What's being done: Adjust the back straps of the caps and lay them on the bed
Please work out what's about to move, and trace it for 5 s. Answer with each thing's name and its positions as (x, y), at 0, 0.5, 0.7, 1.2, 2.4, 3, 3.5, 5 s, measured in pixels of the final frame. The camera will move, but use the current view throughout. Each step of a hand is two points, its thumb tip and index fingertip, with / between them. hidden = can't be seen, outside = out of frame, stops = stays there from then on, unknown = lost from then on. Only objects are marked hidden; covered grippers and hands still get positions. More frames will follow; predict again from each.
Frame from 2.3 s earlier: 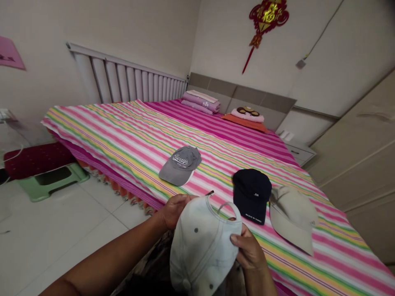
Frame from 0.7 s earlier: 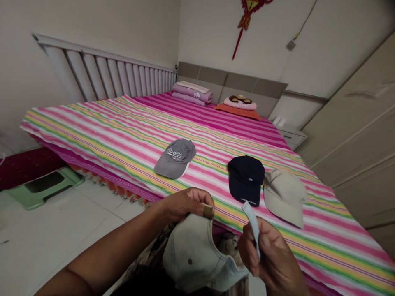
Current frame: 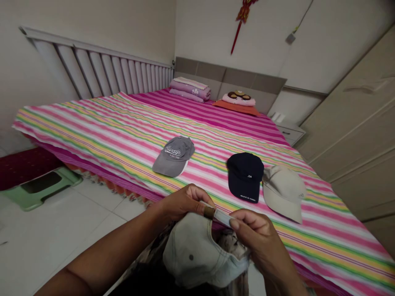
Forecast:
left hand: (212, 211)/(215, 210) (212, 210)/(215, 209) (212, 209)/(215, 208) (212, 210)/(216, 210) (216, 218)/(220, 214) (217, 219)/(222, 216) (217, 216)/(216, 210) (212, 220)/(213, 209)
right hand: (230, 218)/(227, 228) (230, 217)/(228, 228) (230, 217)/(229, 228) (230, 219)/(229, 230) (227, 222)/(228, 233) (225, 222)/(225, 229) (224, 217)/(224, 224) (216, 214)/(219, 220)

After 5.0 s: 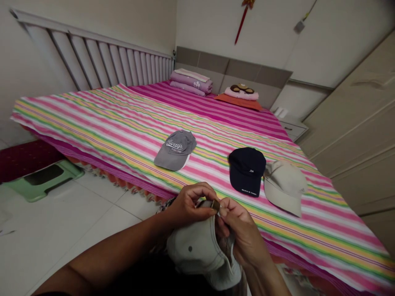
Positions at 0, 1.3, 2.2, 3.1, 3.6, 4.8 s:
pale blue cap with pony logo: (202, 245) (201, 240) (203, 244) (200, 246) (194, 244) (201, 245)
left hand: (216, 213)/(217, 202) (214, 213)/(218, 204) (218, 218)/(229, 207) (208, 198)/(209, 205) (212, 197)/(212, 200) (207, 200)/(204, 205)
right hand: (220, 207)/(223, 212) (219, 210)/(220, 217) (229, 211)/(224, 212) (216, 217)/(214, 208) (213, 215)/(210, 202) (234, 210)/(233, 218)

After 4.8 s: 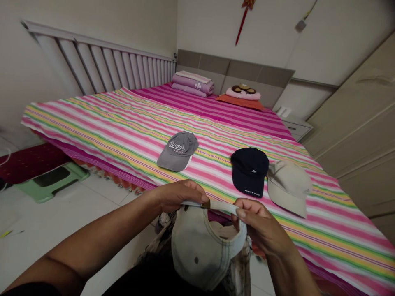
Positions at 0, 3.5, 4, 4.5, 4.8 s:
pale blue cap with pony logo: (204, 245) hidden (209, 202) (200, 195) (204, 191)

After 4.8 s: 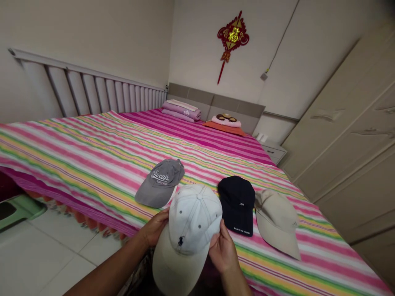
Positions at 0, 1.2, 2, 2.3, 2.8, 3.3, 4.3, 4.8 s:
pale blue cap with pony logo: (189, 234) (200, 195) stops
gray cap with white lettering: (160, 182) (160, 182) (160, 182) (160, 182) (160, 182) (160, 182) (153, 177) (139, 178)
left hand: (176, 215)/(182, 209) (194, 178)/(197, 177) (193, 178)/(193, 178) (188, 196)/(185, 188) (191, 196)/(190, 190) (189, 205)/(188, 195) (143, 193)/(142, 187) (130, 198)/(126, 201)
right hand: (220, 217)/(213, 212) (214, 195)/(215, 192) (204, 224)/(211, 215) (205, 230)/(208, 220) (203, 224)/(204, 216) (205, 226)/(207, 217) (200, 264)/(197, 261) unknown

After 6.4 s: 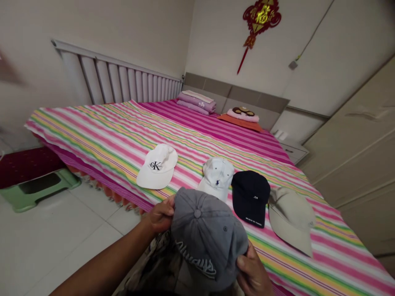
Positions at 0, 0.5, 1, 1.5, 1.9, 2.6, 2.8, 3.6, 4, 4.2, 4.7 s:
gray cap with white lettering: (207, 238) (210, 245) (212, 271) (203, 268) (205, 284) (208, 290) (205, 291) (204, 289) (202, 288) stops
left hand: (177, 206)/(185, 195) (174, 197)/(185, 195) (180, 213)/(187, 209) (190, 214)/(192, 213) (207, 224)/(209, 225) (219, 232)/(222, 234) (218, 235)/(222, 232) (215, 231)/(217, 227) (217, 233)/(217, 229) (219, 237)/(215, 230) (218, 236)/(213, 237)
right hand: (239, 257)/(230, 235) (263, 250)/(248, 244) (269, 266)/(254, 253) (233, 264)/(230, 262) (255, 268)/(246, 267) (233, 241)/(228, 249) (230, 238)/(227, 240) (223, 235)/(227, 248) (226, 232)/(224, 244) (225, 231)/(223, 239) (212, 244)/(215, 234)

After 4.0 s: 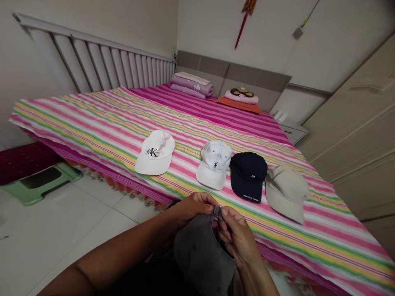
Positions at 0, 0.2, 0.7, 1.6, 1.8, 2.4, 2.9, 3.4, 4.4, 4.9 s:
gray cap with white lettering: (202, 254) (202, 255) (200, 254) (204, 252) (206, 252) (213, 257) (211, 258) (209, 257) stops
left hand: (215, 209)/(215, 205) (217, 212)/(214, 207) (216, 211)/(211, 213) (214, 208)/(206, 205) (214, 205)/(208, 202) (221, 211)/(215, 207) (221, 224)/(219, 220) (223, 219)/(219, 218) (218, 224)/(215, 222) (219, 222)/(216, 221)
right hand: (223, 207)/(222, 218) (222, 206)/(221, 213) (210, 218)/(214, 210) (223, 213)/(222, 217) (231, 205)/(221, 210) (224, 219)/(227, 219) (229, 212)/(221, 220) (229, 212)/(226, 209) (233, 206)/(233, 216) (222, 214)/(226, 219)

